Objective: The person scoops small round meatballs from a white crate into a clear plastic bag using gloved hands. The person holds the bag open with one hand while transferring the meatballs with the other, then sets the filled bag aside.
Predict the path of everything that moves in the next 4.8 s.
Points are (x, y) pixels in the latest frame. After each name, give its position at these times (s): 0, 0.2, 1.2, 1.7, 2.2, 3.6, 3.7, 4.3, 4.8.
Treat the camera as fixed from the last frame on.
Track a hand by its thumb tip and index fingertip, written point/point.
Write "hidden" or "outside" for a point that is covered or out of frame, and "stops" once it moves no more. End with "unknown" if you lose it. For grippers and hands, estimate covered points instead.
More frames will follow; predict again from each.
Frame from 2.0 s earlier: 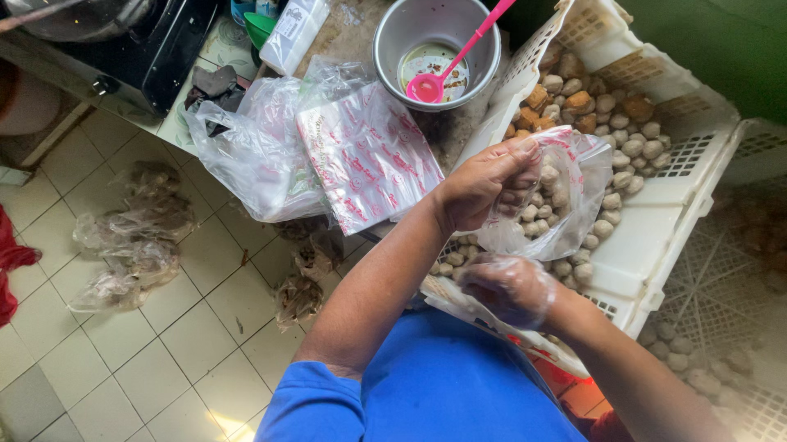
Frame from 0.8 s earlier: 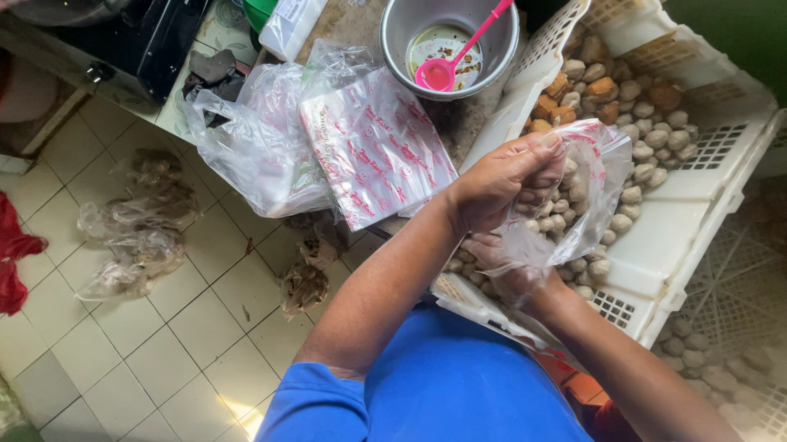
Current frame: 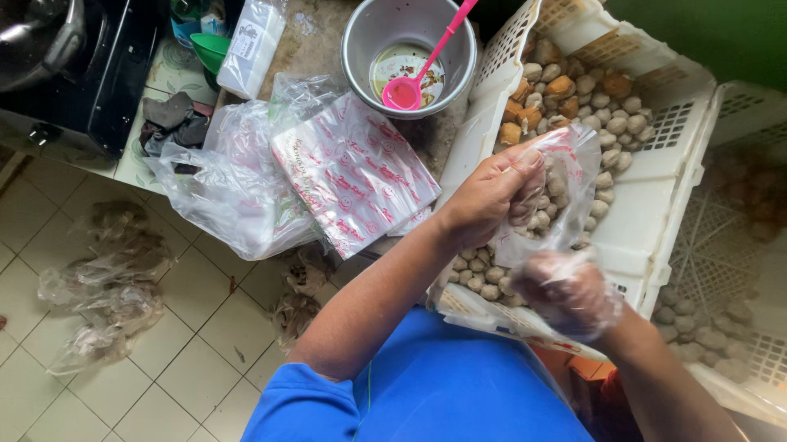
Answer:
clear plastic bag with red print: (553, 196) (549, 196) (528, 201) (539, 202) stops
left hand: (537, 159)/(565, 143) (543, 187)/(554, 143) (510, 171)/(531, 157) stops
right hand: (515, 273)/(510, 268) (463, 280)/(455, 274) (539, 215)/(527, 193) (457, 280)/(450, 270) (512, 319)/(498, 312) (536, 248)/(534, 243) (499, 291)/(498, 291) (464, 284)/(475, 282) (522, 260)/(519, 253)

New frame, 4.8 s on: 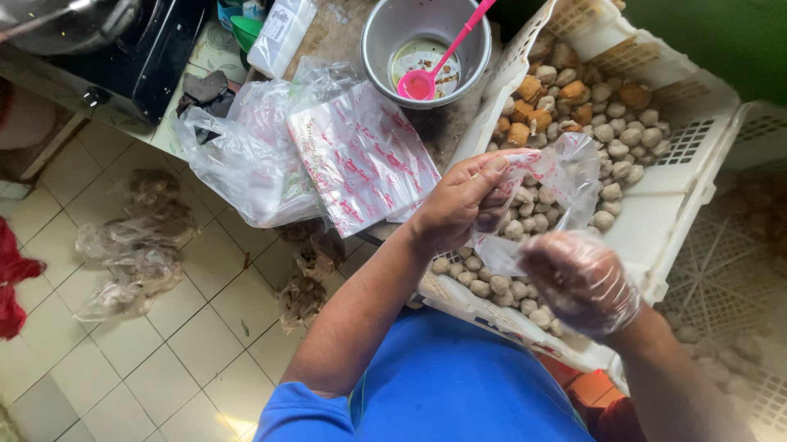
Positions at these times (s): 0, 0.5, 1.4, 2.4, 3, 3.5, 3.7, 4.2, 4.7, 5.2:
clear plastic bag with red print: (541, 199) (540, 202) (544, 207) (543, 207) (544, 205) (547, 205) (547, 205) (544, 204) (540, 215) (541, 215)
left hand: (506, 167)/(538, 155) (504, 169)/(536, 159) (502, 167)/(533, 158) (506, 165)/(539, 157) (513, 166)/(546, 158) (510, 164)/(545, 154) (511, 164)/(545, 158) (529, 200)/(538, 156) (510, 202)/(527, 170) (507, 188)/(533, 182)
right hand: (517, 260)/(514, 252) (447, 266)/(441, 256) (560, 286)/(537, 266) (495, 270)/(483, 259) (529, 273)/(536, 265) (499, 281)/(497, 264) (541, 325)/(527, 309) (570, 241)/(552, 217) (536, 302)/(524, 280) (523, 297)/(516, 297)

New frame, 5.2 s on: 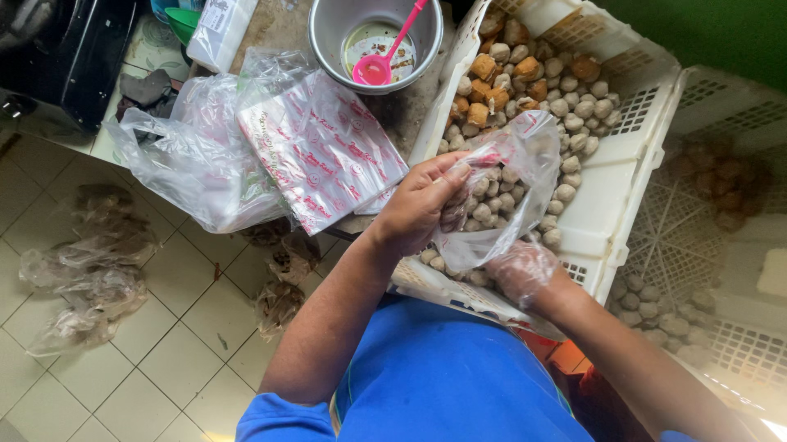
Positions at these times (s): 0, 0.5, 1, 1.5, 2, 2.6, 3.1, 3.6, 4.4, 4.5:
clear plastic bag with red print: (502, 193) (502, 190) (502, 191) (505, 190) (503, 187) (505, 185) (505, 180) (510, 174) (507, 179) (503, 178)
left hand: (467, 168)/(492, 160) (457, 164)/(488, 152) (455, 162)/(487, 149) (459, 160)/(490, 147) (470, 153)/(501, 142) (467, 153)/(500, 140) (472, 154)/(500, 140) (477, 134)/(502, 126) (478, 130)/(510, 118) (477, 129)/(508, 120)
right hand: (494, 276)/(488, 276) (507, 298)/(496, 282) (491, 282)/(482, 268) (479, 268)/(456, 254) (497, 274)/(498, 266) (451, 252)/(451, 238) (535, 257)/(523, 228) (443, 247)/(429, 231) (475, 276)/(479, 269) (505, 295)/(501, 281)

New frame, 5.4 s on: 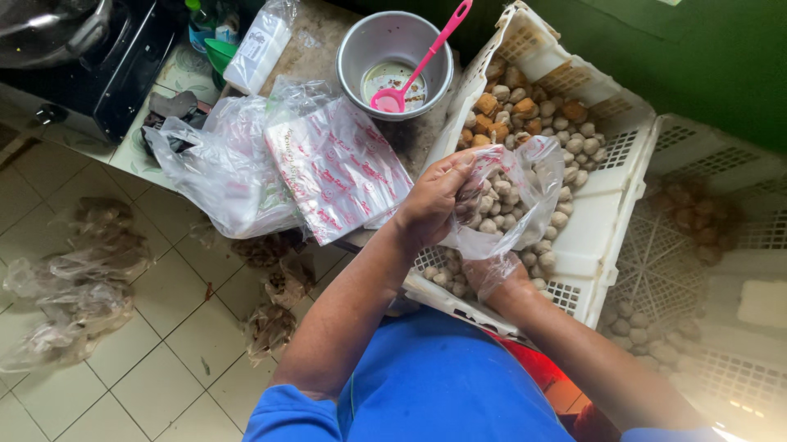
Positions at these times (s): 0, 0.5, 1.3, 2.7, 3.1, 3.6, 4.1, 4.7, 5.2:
left hand: (470, 163)/(494, 152) (476, 162)/(502, 153) (476, 165)/(502, 157) (476, 170)/(502, 163) (481, 172)/(508, 162) (477, 168)/(506, 163) (477, 170)/(505, 164) (474, 172)/(500, 166) (482, 170)/(512, 167)
right hand: (475, 262)/(465, 246) (512, 316)/(495, 295) (451, 271)/(441, 256) (472, 293)/(463, 284) (526, 260)/(522, 240) (455, 269)/(456, 269) (506, 250)/(501, 212) (432, 275)/(431, 272) (560, 278)/(523, 272)

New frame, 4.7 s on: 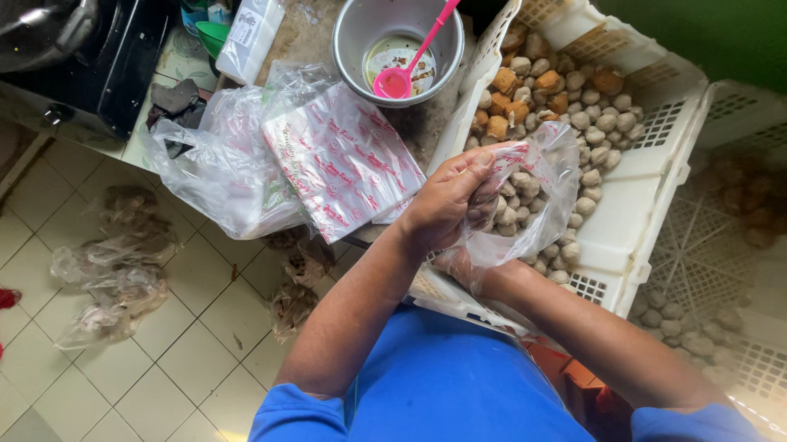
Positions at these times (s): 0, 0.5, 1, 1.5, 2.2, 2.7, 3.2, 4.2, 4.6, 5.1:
left hand: (489, 160)/(520, 150) (498, 159)/(533, 152) (496, 163)/(527, 149) (494, 159)/(525, 146) (496, 157)/(526, 146) (496, 156)/(527, 144) (499, 156)/(529, 145) (494, 158)/(523, 145) (492, 155)/(523, 144) (491, 138)/(515, 141)
right hand: (448, 263)/(448, 259) (587, 272)/(545, 263) (523, 270)/(521, 265) (481, 271)/(474, 277) (505, 273)/(496, 265) (516, 300)/(514, 288) (487, 275)/(473, 256) (476, 270)/(482, 275) (521, 250)/(510, 249) (484, 259)/(481, 255)

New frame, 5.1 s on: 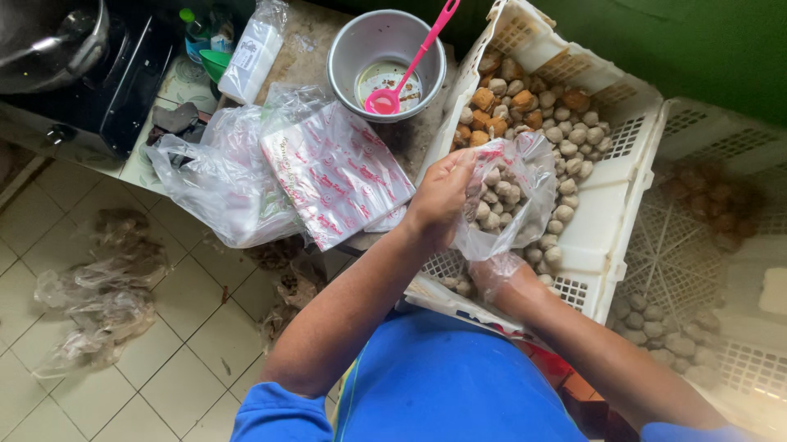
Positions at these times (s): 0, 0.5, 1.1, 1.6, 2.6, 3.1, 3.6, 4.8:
clear plastic bag with red print: (507, 199) (499, 211) (511, 261) (506, 277) (497, 279) stops
left hand: (473, 152)/(494, 155) (467, 247)/(455, 206) (432, 231)/(446, 229) (472, 268)/(471, 269) (466, 240)/(489, 231) (468, 245)/(490, 237) (467, 244)/(487, 238) (473, 255)/(495, 246)
right hand: (471, 269)/(469, 265) (502, 274)/(501, 266) (561, 284)/(525, 237) (543, 323)/(531, 305) (521, 286)/(513, 248) (478, 183)/(470, 179) (486, 211)/(483, 208) (530, 246)/(525, 251)

